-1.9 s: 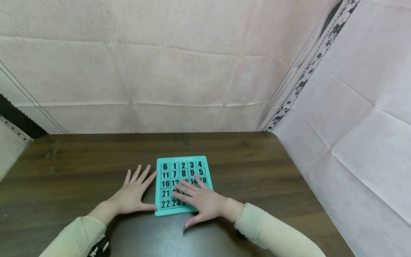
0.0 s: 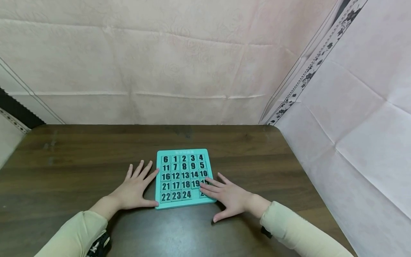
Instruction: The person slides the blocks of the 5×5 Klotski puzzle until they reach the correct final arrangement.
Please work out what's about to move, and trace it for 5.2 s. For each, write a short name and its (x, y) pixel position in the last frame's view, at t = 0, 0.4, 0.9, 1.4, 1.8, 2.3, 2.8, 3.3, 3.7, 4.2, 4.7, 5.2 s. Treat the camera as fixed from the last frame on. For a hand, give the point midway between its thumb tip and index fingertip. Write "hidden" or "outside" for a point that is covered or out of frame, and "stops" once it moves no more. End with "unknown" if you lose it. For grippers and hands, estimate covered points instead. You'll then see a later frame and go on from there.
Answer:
teal tile number 22: (166, 197) (166, 197) (166, 197) (166, 197) (166, 197) (166, 197) (166, 197) (166, 197) (166, 197) (168, 197) (173, 197) (177, 196)

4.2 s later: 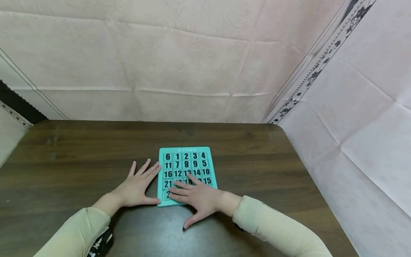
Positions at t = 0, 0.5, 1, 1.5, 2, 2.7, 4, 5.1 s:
teal tile number 22: (170, 195) (174, 194) (179, 194) stops
teal tile number 21: (168, 184) (168, 184) (168, 184) hidden hidden hidden (168, 194) (168, 194)
teal tile number 16: (168, 174) (168, 174) (168, 174) (168, 174) (168, 174) (168, 174) hidden (169, 184)

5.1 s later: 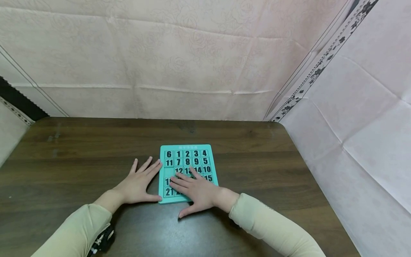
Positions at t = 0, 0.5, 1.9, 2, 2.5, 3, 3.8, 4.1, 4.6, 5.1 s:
teal tile number 11: (169, 163) (169, 163) (169, 170) (169, 170) hidden hidden (169, 172) stops
right hand: (172, 197) (172, 183) unknown

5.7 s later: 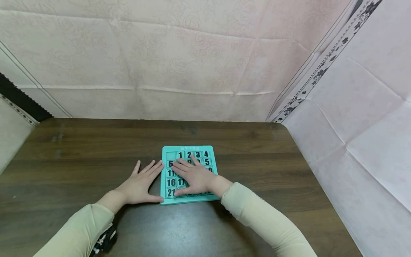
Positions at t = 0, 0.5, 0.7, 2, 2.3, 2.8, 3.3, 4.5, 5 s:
teal tile number 1: (180, 155) (180, 155) (180, 155) (180, 155) (179, 155) (176, 155) (171, 156) stops

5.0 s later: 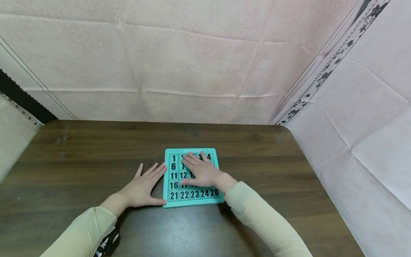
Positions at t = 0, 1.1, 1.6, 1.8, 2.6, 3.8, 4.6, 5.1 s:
teal tile number 4: (209, 156) (209, 156) (209, 156) (209, 156) hidden (200, 157) stops
right hand: (179, 170) (196, 168) (191, 168) unknown

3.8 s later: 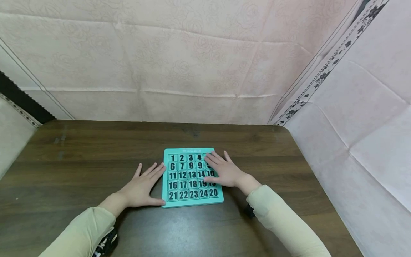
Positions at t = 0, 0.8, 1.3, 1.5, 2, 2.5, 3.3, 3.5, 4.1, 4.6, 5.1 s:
teal tile number 5: (209, 166) (209, 162) (209, 159) stops
teal tile number 10: (210, 173) (210, 173) (210, 173) (210, 173) (210, 173) (210, 173) hidden hidden (210, 167) stops

